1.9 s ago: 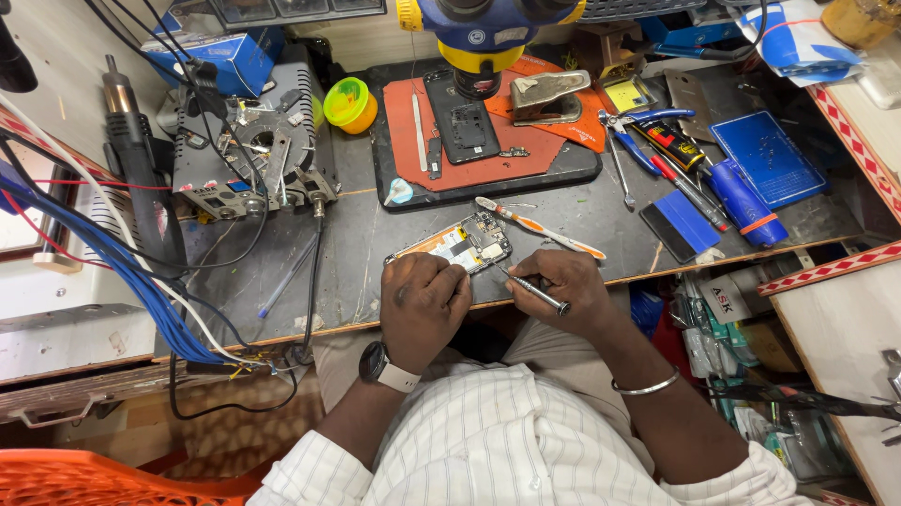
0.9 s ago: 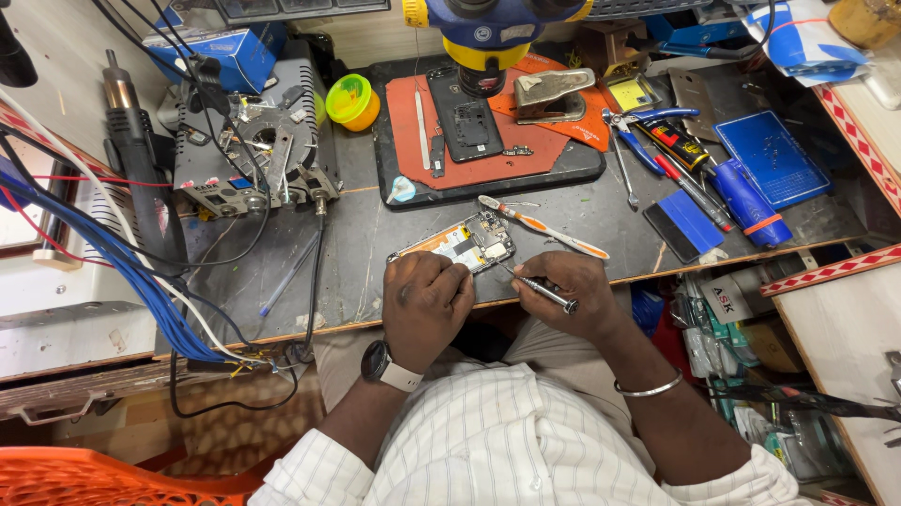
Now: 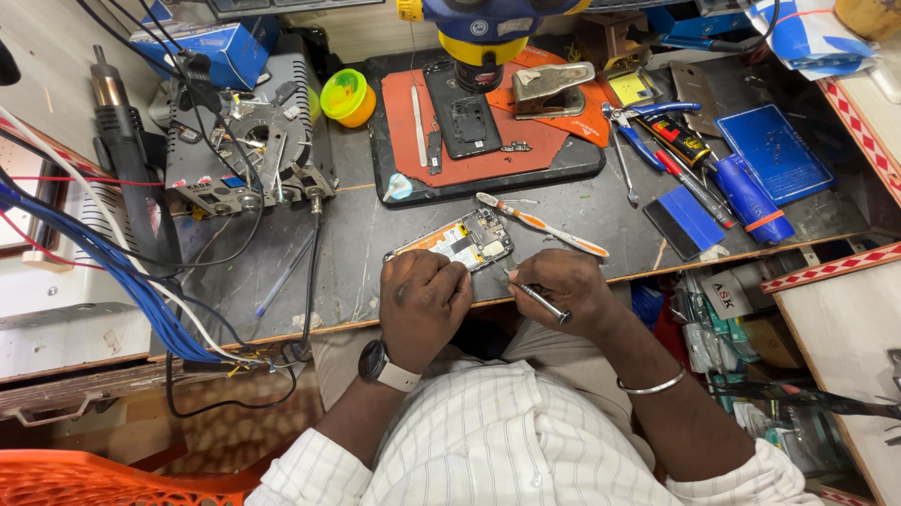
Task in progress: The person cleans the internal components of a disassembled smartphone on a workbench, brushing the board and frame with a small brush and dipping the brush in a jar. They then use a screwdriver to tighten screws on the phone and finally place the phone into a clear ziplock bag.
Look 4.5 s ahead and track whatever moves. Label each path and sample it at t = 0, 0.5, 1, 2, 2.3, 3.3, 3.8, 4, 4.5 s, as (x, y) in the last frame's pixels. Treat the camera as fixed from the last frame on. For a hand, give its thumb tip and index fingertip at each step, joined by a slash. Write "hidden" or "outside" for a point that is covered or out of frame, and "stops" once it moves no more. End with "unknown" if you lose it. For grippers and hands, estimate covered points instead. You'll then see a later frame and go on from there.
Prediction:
metal precision screwdriver: (539, 299) (539, 294) (539, 293) (540, 289) (540, 289) (538, 288) (538, 290) (540, 290) (530, 277)
right hand: (513, 290)/(516, 279) (511, 288)/(515, 273) (512, 285)/(517, 270) (514, 282)/(521, 270) (515, 281)/(521, 268) (512, 284)/(517, 269) (512, 283)/(518, 270) (513, 283)/(519, 269) (505, 274)/(509, 258)

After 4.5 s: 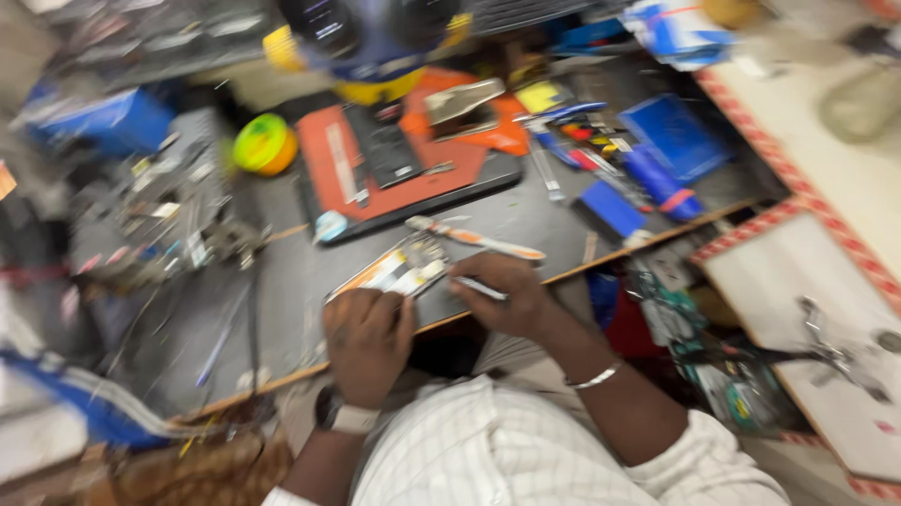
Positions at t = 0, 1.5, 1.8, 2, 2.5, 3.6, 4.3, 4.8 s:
metal precision screwdriver: (480, 288) hidden hidden (603, 136) (472, 172) (481, 172) (408, 207) (426, 191)
clear ziplock bag with blue seal: hidden hidden (765, 220) (502, 242) (389, 250) (374, 233) (317, 252) (344, 223)
thin metal tweezers: hidden hidden hidden (323, 269) hidden (294, 239) (192, 223) (310, 289)
left hand: (410, 301)/(400, 302) (419, 294)/(410, 292) (401, 288)/(394, 286) (338, 268)/(328, 257) (350, 285)/(307, 260) (289, 206)/(281, 193) (207, 231)/(175, 219) (318, 298)/(302, 274)

